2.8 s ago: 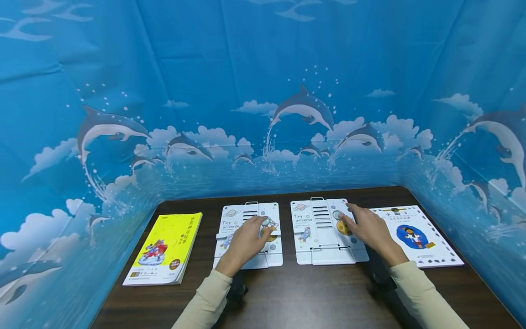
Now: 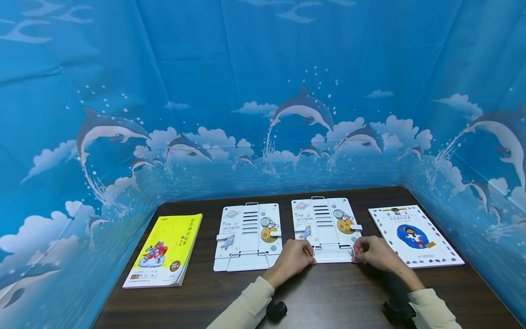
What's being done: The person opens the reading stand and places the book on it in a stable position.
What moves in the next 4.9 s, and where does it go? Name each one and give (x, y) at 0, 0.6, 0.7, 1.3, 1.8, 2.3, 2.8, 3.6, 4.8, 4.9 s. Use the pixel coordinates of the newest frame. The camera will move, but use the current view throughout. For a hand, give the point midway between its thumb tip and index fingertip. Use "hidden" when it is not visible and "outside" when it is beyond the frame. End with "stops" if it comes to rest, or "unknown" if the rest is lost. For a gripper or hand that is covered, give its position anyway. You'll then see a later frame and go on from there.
white astronaut-print reading stand: (328, 229) (328, 229) (328, 229) (329, 228) (328, 227) (328, 223) (329, 221) (330, 223) (309, 225) (306, 225)
left hand: (308, 259) (295, 225) (293, 222) (291, 220) (289, 217) (289, 213) (292, 207) (294, 205) (286, 185) (286, 184)
right hand: (348, 258) (353, 219) (351, 217) (350, 219) (349, 218) (351, 212) (353, 200) (357, 203) (317, 235) (312, 235)

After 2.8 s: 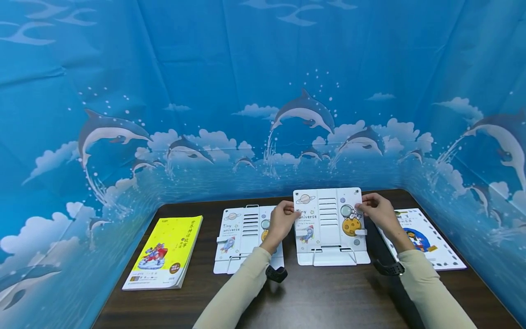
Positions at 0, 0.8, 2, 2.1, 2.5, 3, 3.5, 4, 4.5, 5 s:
white astronaut-print reading stand: (330, 224) (331, 225) (309, 228) (307, 227) (303, 224) (304, 223) (303, 222) (303, 222) (302, 222) (310, 222)
left hand: (292, 209) (295, 208) (287, 187) (287, 186) (290, 186) (294, 212) (305, 232) (302, 229) stops
right hand: (353, 202) (358, 205) (318, 238) (313, 237) (303, 235) (302, 233) (301, 231) (305, 190) (293, 181) (305, 178)

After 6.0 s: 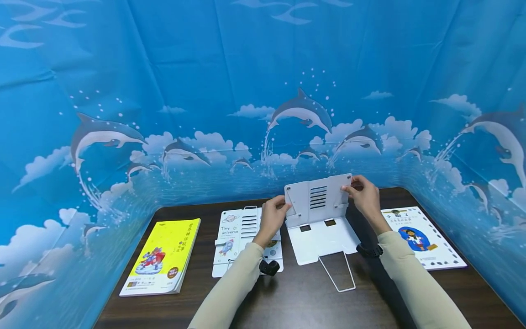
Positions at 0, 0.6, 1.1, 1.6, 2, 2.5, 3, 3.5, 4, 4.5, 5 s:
left hand: (286, 202) (285, 197) (286, 197) (287, 198) (286, 199) (287, 200) (286, 201) (287, 204) (288, 213) stops
right hand: (340, 184) (345, 187) (326, 253) (332, 290) (332, 289) (332, 264) (328, 245) (328, 241) (328, 242) (328, 241) (352, 218)

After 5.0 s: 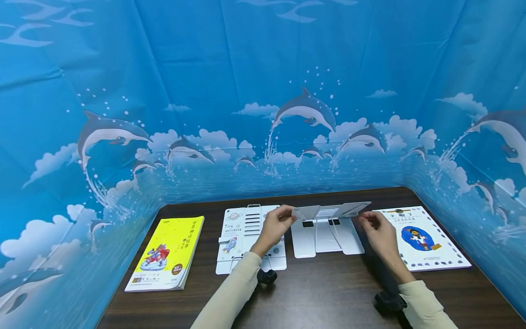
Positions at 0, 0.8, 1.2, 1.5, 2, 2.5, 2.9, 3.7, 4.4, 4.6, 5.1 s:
left hand: (292, 214) (292, 218) (299, 225) (306, 230) (321, 236) (339, 240) (348, 238) (315, 215) (303, 191) stops
right hand: (356, 217) (361, 200) (353, 189) (346, 184) (333, 179) (320, 179) (310, 181) (336, 188) (343, 218) (340, 228) (341, 229)

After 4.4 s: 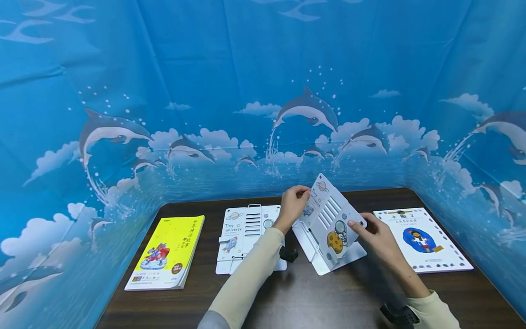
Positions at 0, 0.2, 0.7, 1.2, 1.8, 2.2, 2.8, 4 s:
white astronaut-print reading stand: (328, 223) (328, 223) (328, 223) (328, 220) (327, 210) (326, 206) stops
left hand: (304, 191) (305, 189) (308, 189) (299, 192) (292, 196) (291, 198) (291, 198) (291, 208)
right hand: (345, 219) (342, 229) (342, 230) (350, 222) (352, 199) (349, 190) (348, 189) (368, 196)

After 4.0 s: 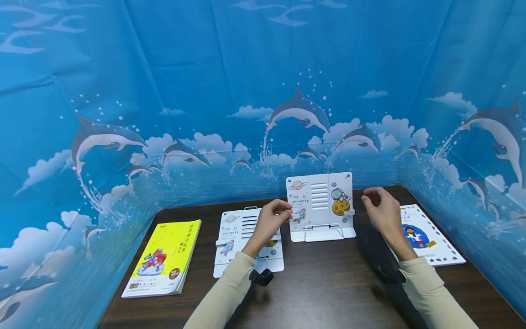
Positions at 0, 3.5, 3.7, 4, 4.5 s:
white book with blue circle cover: (415, 236) (395, 246) (391, 240) (385, 232) (371, 216)
left hand: (286, 209) (363, 251) (357, 245) (353, 233) (339, 218)
right hand: (360, 194) (415, 251) (411, 242) (406, 231) (390, 216)

